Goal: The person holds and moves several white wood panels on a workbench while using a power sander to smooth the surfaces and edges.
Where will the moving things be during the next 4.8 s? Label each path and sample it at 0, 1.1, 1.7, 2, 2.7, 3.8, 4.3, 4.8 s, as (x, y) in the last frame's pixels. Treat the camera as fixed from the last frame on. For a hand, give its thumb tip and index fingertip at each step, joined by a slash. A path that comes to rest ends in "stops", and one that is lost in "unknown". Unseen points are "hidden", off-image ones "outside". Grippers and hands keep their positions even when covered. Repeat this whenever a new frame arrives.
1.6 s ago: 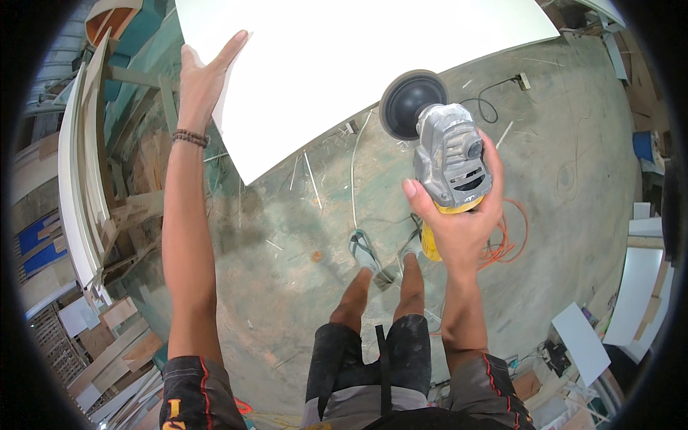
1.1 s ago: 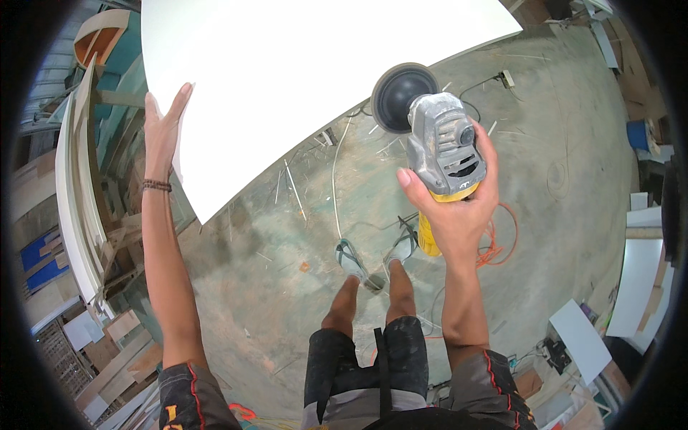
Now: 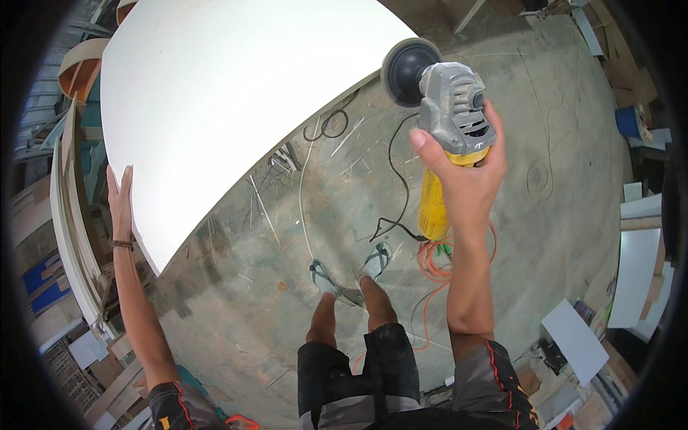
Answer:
yellow and gray power sander: (447, 134) (215, 303) (206, 299) (220, 291) (219, 284) (256, 255) (316, 222) (310, 223)
left hand: (128, 169)/(111, 164) (128, 161)/(118, 152) (129, 159)/(122, 151) (129, 162)/(120, 153) (127, 162)/(118, 152) (132, 162)/(126, 158) (130, 163)/(122, 160) (131, 163)/(120, 158)
right hand: (417, 134)/(471, 97) (222, 323)/(215, 295) (212, 319)/(207, 288) (216, 306)/(227, 276) (216, 303)/(225, 271) (246, 283)/(273, 233) (287, 240)/(353, 186) (285, 250)/(338, 193)

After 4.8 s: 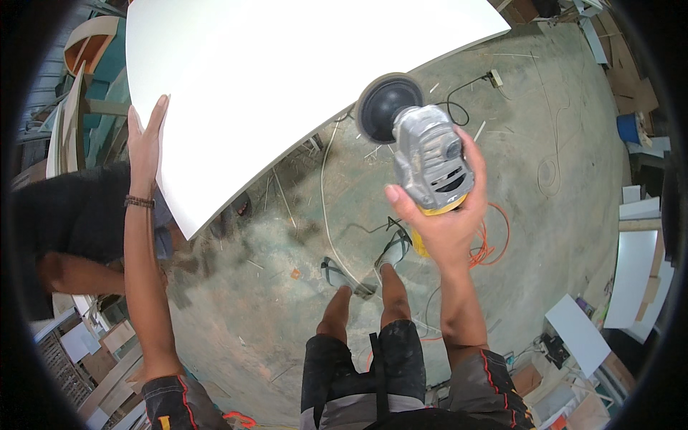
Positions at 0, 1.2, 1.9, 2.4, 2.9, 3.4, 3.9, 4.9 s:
yellow and gray power sander: (426, 159) (487, 120) (486, 111) (528, 100) (475, 124) (453, 204) (570, 329) (621, 261)
left hand: (166, 99)/(144, 102) (156, 109)/(130, 111) (155, 111)/(129, 112) (152, 115)/(128, 116) (160, 105)/(136, 108) (164, 97)/(137, 100) (229, 239)/(222, 229) (318, 115)/(345, 141)
right hand: (392, 191)/(455, 131) (463, 137)/(508, 99) (466, 146)/(507, 94) (515, 100)/(537, 85) (452, 157)/(499, 100) (419, 240)/(481, 169) (584, 317)/(589, 301) (632, 244)/(631, 241)

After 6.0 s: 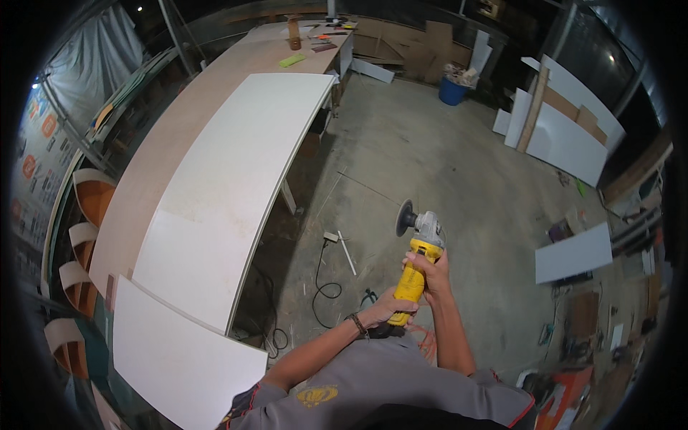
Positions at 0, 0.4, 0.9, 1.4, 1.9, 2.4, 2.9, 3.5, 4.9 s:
yellow and gray power sander: (416, 263) (409, 171) (357, 133) (273, 123) (264, 135) stops
short white wood panel: (177, 360) (177, 360) (177, 360) (177, 360) (177, 360) (177, 360) (177, 360) (177, 360) (187, 383)
left hand: (417, 306)/(417, 301) (414, 224)/(403, 212) (363, 174)/(348, 168) (292, 150)/(279, 154) (287, 151)/(278, 158) (280, 148)/(271, 157) (291, 150)/(276, 164) (305, 181)/(293, 205) outside
right hand: (408, 256)/(423, 240) (400, 190)/(406, 180) (374, 171)/(377, 162) (379, 157)/(382, 154) (347, 112)/(345, 110) (325, 117)/(319, 118) (317, 123)/(310, 125) (323, 157)/(315, 159) (246, 364)/(227, 342)

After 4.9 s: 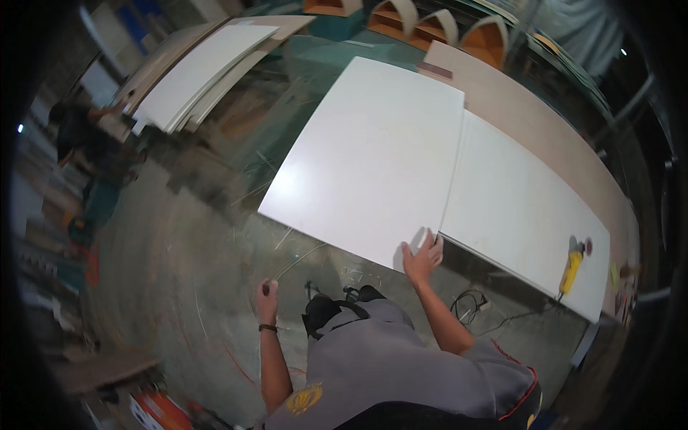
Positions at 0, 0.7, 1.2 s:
short white wood panel: (371, 161) (370, 162) (384, 177)
left hand: (274, 282)/(268, 280) (289, 186)/(288, 204) (306, 193)/(302, 203)
right hand: (406, 245)/(432, 231) (441, 251)/(438, 266) (450, 258)/(466, 268)

